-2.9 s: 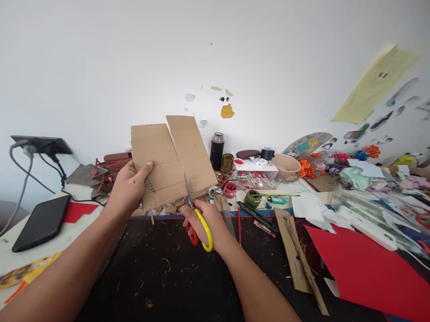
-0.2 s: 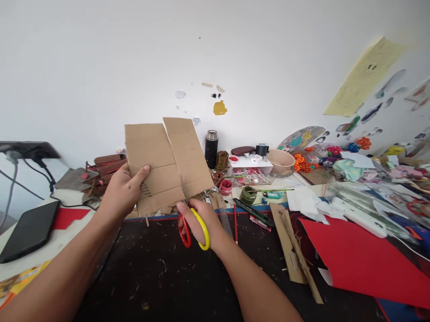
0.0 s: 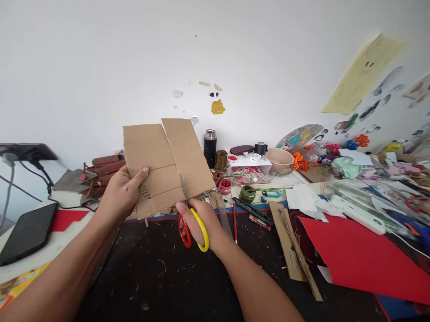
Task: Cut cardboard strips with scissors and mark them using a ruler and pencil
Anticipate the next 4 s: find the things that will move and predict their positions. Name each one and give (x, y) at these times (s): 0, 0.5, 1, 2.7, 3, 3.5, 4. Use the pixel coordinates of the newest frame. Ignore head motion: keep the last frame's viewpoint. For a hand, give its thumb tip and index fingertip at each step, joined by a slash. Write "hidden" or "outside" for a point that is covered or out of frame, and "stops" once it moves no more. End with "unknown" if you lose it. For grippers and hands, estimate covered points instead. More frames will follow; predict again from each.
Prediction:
right hand: (176, 202)/(183, 220) (178, 201)/(185, 219) (177, 206)/(184, 220) (173, 205)/(184, 224) (169, 209)/(181, 222) (168, 211)/(179, 222) (165, 216)/(173, 226)

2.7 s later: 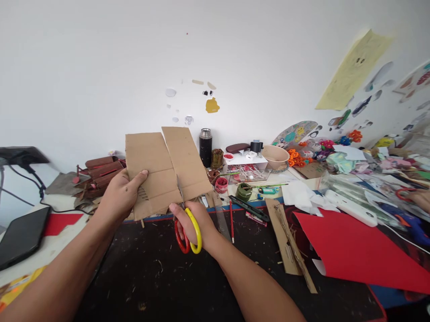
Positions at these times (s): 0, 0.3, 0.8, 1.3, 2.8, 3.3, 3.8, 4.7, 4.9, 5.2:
right hand: (168, 204)/(180, 224) (165, 209)/(177, 222) (163, 211)/(175, 222) (161, 217)/(169, 226) (170, 210)/(177, 222) (165, 212)/(174, 224) (164, 212)/(174, 224) (167, 211)/(175, 225) (167, 211)/(174, 223) (165, 212)/(171, 221)

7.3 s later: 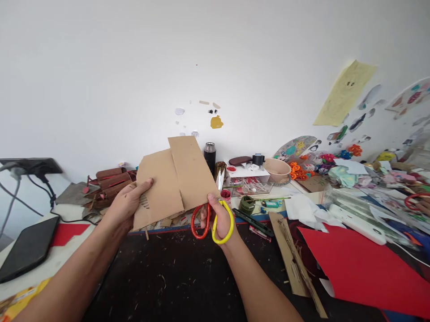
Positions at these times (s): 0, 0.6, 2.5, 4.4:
brown cardboard sheet: (175, 182) (176, 176) (175, 195) (177, 194)
left hand: (159, 180)/(156, 183) (160, 177)/(156, 177) (168, 190)/(166, 193) (168, 189)/(168, 188)
right hand: (208, 193)/(206, 205) (210, 191)/(206, 210) (204, 196)/(198, 198) unknown

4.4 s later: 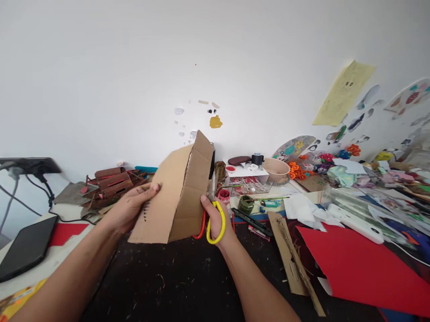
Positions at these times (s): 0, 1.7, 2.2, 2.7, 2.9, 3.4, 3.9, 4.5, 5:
brown cardboard sheet: (176, 193) (188, 202) (169, 188) (168, 187) (168, 188) (155, 160) (172, 164) (179, 169) (129, 231)
scissors with red and yellow handles: hidden (207, 213) (214, 208) (213, 208) (213, 208) (208, 211) (205, 215) (211, 213) (196, 224)
left hand: (167, 189)/(167, 187) (187, 203)/(186, 208) (153, 182)/(151, 184) (156, 181)/(151, 184) (150, 177)/(148, 181) (130, 167)/(131, 167) (164, 184)/(156, 179) (178, 230)/(190, 231) (130, 185)/(121, 166)

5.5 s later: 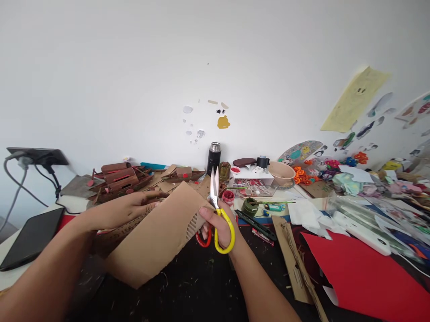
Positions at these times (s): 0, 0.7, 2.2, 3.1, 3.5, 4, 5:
brown cardboard sheet: (153, 233) (184, 253) (162, 195) (174, 209) (175, 213) (182, 226) (185, 224)
scissors with red and yellow handles: (216, 215) (226, 207) (194, 229) (196, 229) (197, 227) (203, 226) (204, 223)
right hand: (199, 208)/(202, 211) (213, 196)/(214, 199) (183, 232)/(172, 229) (181, 224)/(182, 235) (181, 219)/(189, 235) (191, 214)/(184, 227) (194, 207)/(186, 227)

